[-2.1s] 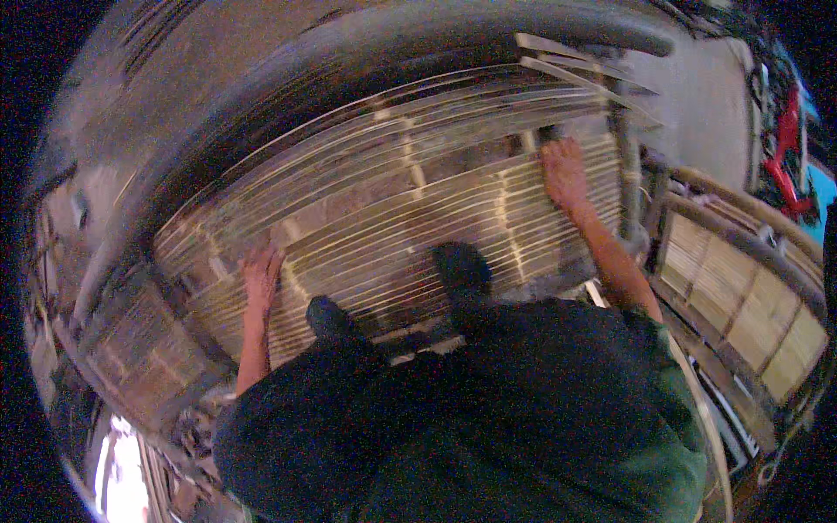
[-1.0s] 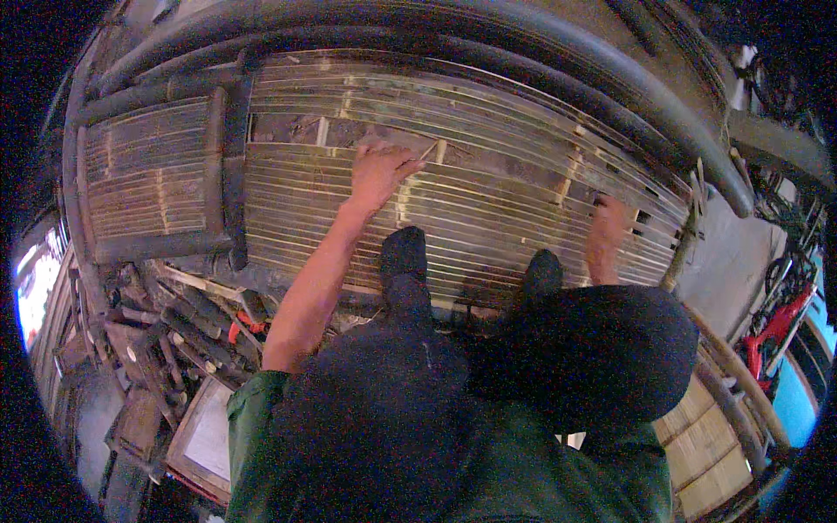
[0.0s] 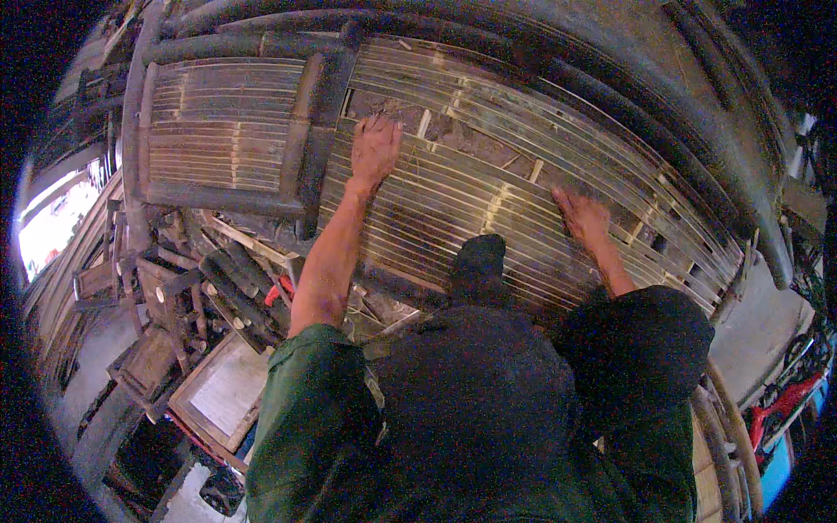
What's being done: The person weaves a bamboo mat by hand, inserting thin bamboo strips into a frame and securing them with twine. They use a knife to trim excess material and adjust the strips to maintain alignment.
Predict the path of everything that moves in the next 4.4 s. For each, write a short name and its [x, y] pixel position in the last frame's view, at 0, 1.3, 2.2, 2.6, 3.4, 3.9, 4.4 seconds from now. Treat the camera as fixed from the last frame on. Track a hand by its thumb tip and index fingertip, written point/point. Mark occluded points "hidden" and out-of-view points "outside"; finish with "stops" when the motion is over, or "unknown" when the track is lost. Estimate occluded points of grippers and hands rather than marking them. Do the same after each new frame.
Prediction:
long thin bamboo strip: [484, 165] [493, 166] [511, 188] [549, 231] [619, 236] [662, 308] [687, 322]
left hand: [398, 127]/[393, 127] [396, 124]/[391, 119] [406, 109]/[388, 130] [268, 166]/[262, 167] [383, 10]/[380, 10] [634, 279]/[618, 269] [662, 297]/[649, 286]
right hand: [556, 195]/[568, 202] [552, 192]/[564, 206] [623, 241]/[623, 243] [663, 235]/[660, 225] [743, 492]/[751, 481] [608, 477]/[611, 475] [547, 415]/[543, 413]

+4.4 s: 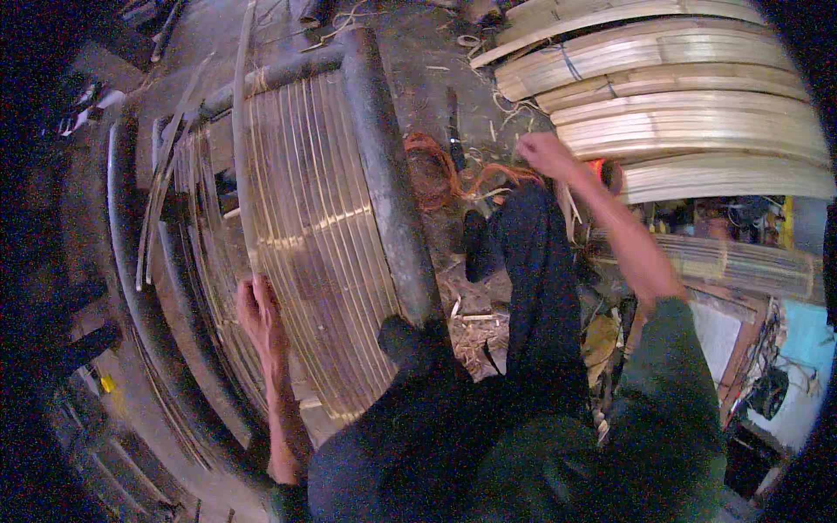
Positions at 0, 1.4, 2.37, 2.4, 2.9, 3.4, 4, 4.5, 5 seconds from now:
long thin bamboo strip: [245, 183] [287, 227] [286, 245] [285, 247] [290, 256] [292, 242] [300, 262] [316, 291] [320, 296]
machete with dark handle: [455, 131] [563, 168] [433, 219] [387, 191] [535, 133] [593, 160] [498, 173] [302, 316] [312, 261]
left hand: [256, 278]/[267, 288] [302, 279]/[312, 282] [297, 297]/[301, 273] [297, 301]/[301, 276] [302, 315]/[299, 292] [307, 304]/[306, 282] [309, 310]/[313, 286] [317, 325]/[334, 327] [319, 328]/[339, 340]
right hand: [522, 149]/[525, 150] [612, 136]/[600, 104] [434, 253]/[429, 221] [426, 252]/[419, 216] [561, 154]/[554, 117] [627, 191]/[632, 160] [490, 195]/[487, 153] [359, 295]/[346, 282] [361, 257]/[355, 237]

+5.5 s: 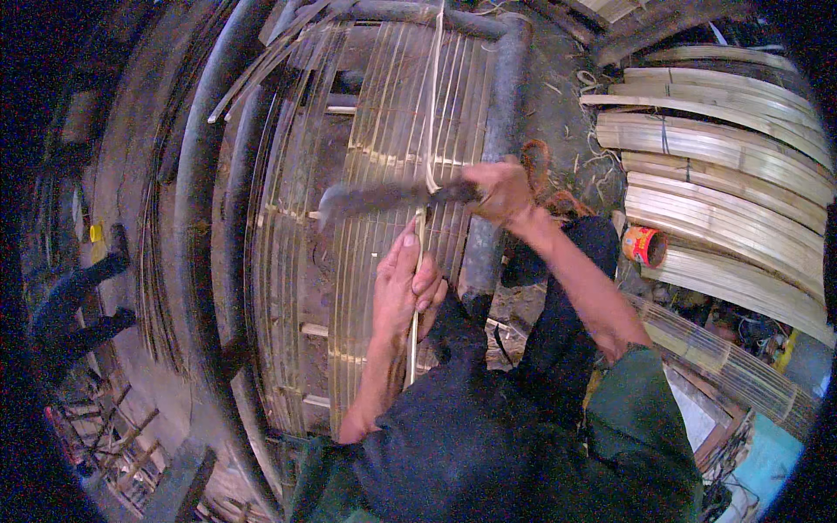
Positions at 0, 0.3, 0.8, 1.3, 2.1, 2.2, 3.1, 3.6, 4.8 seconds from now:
long thin bamboo strip: [421, 213] [427, 197] [437, 180] [418, 85] [166, 35] [169, 31] [268, 53] [300, 59] [325, 77]
machete with dark handle: [399, 197] [382, 230] [406, 212] [398, 179] [571, 148] [559, 150] [357, 29] [432, 36] [448, 45]
left hand: [414, 237]/[431, 231] [420, 234]/[434, 242] [428, 230]/[427, 208] [302, 126]/[317, 94] unknown
right hand: [466, 203]/[464, 183] [458, 224]/[458, 206] [471, 230]/[468, 209] [463, 220]/[466, 199] [567, 209]/[585, 181] [560, 213]/[575, 182] [442, 128]/[454, 92] [479, 109]/[486, 86] [479, 111]/[490, 95]

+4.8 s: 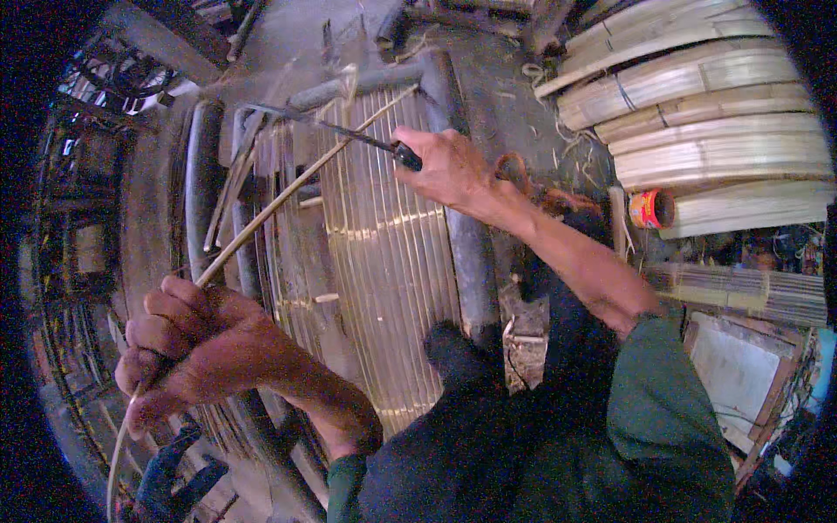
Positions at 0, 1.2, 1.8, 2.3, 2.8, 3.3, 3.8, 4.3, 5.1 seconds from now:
long thin bamboo strip: [222, 259] [209, 259] [210, 262] [210, 259] [205, 248] [194, 219] [218, 206] [167, 403] [199, 151]
machete with dark handle: [343, 132] [284, 170] [326, 149] [334, 154] [404, 121] [478, 176] [468, 248] [419, 216] [414, 242]
left hand: [134, 437]/[162, 358] [114, 419]/[146, 351] [121, 435]/[149, 369] [120, 413]/[147, 352] [119, 395]/[140, 333] [88, 345]/[132, 295] [94, 356]/[115, 298] unknown
right hand: [395, 177]/[400, 156] [356, 212]/[355, 186] [376, 186]/[380, 166] [387, 177]/[392, 160] [452, 167]/[455, 147] [495, 237]/[511, 219] [496, 291]/[507, 269] [432, 282]/[437, 233] [442, 220]/[442, 200]

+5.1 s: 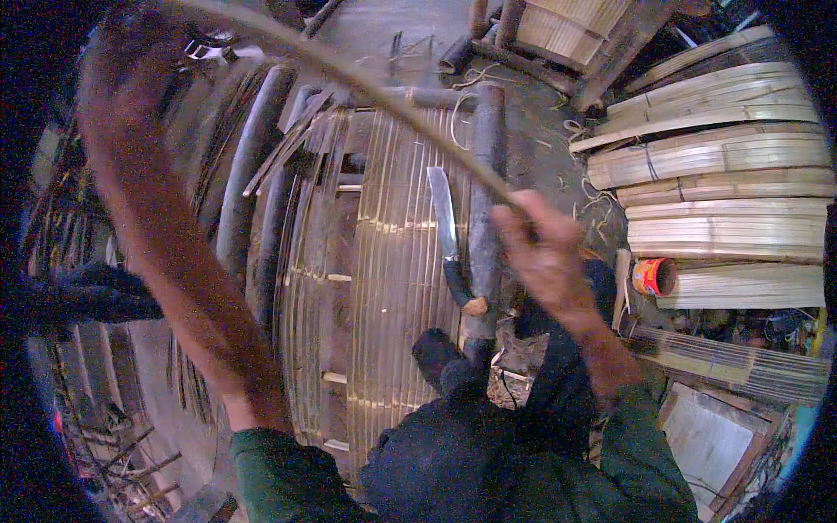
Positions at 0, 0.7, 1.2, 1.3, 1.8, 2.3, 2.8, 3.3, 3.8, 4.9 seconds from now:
long thin bamboo strip: [353, 81] [641, 360] [715, 290] [721, 224] [594, 194] [268, 188] [296, 218] [325, 241] [345, 250] [342, 281]
machete with dark handle: [449, 242] [449, 242] [449, 242] [449, 242] [449, 242] [456, 229] [466, 222] [469, 200] stops
left hand: [131, 47]/[151, 34] [419, 37]/[429, 42] [533, 180]/[542, 177] [534, 220]/[541, 213] [270, 87]/[268, 71] [271, 281]/[274, 276] [300, 331]/[298, 324] [309, 341]/[303, 332] [348, 346]/[339, 335] [330, 453]/[331, 452]
right hand: [498, 209]/[499, 198] [668, 504]/[674, 503] [663, 485]/[666, 483] [681, 431]/[691, 422] [420, 245]/[410, 205] [453, 284]/[462, 236] [455, 264]/[469, 227] [468, 133]/[466, 116] [346, 172]/[375, 181] [397, 153]/[394, 150]

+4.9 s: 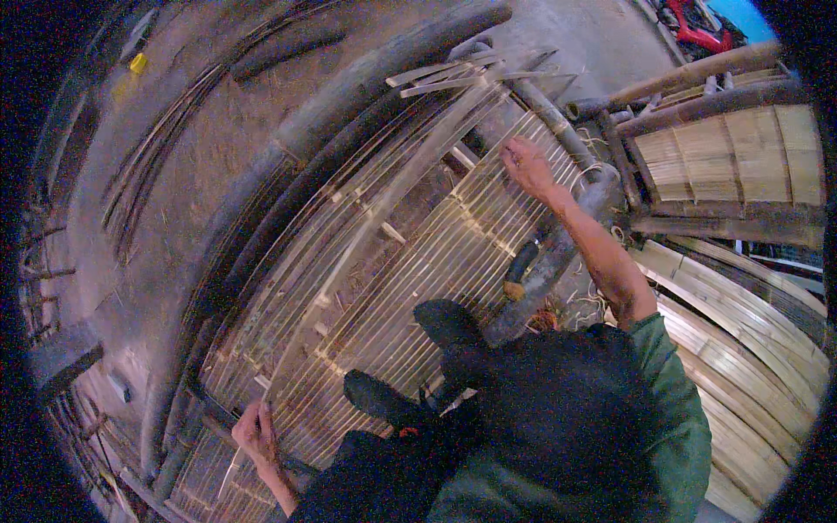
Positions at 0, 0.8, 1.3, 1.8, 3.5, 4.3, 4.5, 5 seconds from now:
long thin bamboo strip: [366, 229] [361, 238] [381, 252] [385, 273] [346, 330] [340, 317] [342, 315] [340, 309]
left hand: [262, 406]/[261, 404] [273, 381]/[268, 376] [278, 373]/[275, 370] [308, 378]/[303, 374] [295, 349]/[301, 364] [298, 339]/[275, 337] [319, 329]/[306, 328] [324, 328]/[312, 320]
right hand: [506, 155]/[504, 148] [577, 239]/[581, 238] [593, 258]/[596, 262] [475, 154]/[467, 164] [437, 246]/[453, 221] [403, 252]/[397, 232] [394, 257]/[389, 239] [354, 271]/[374, 257]

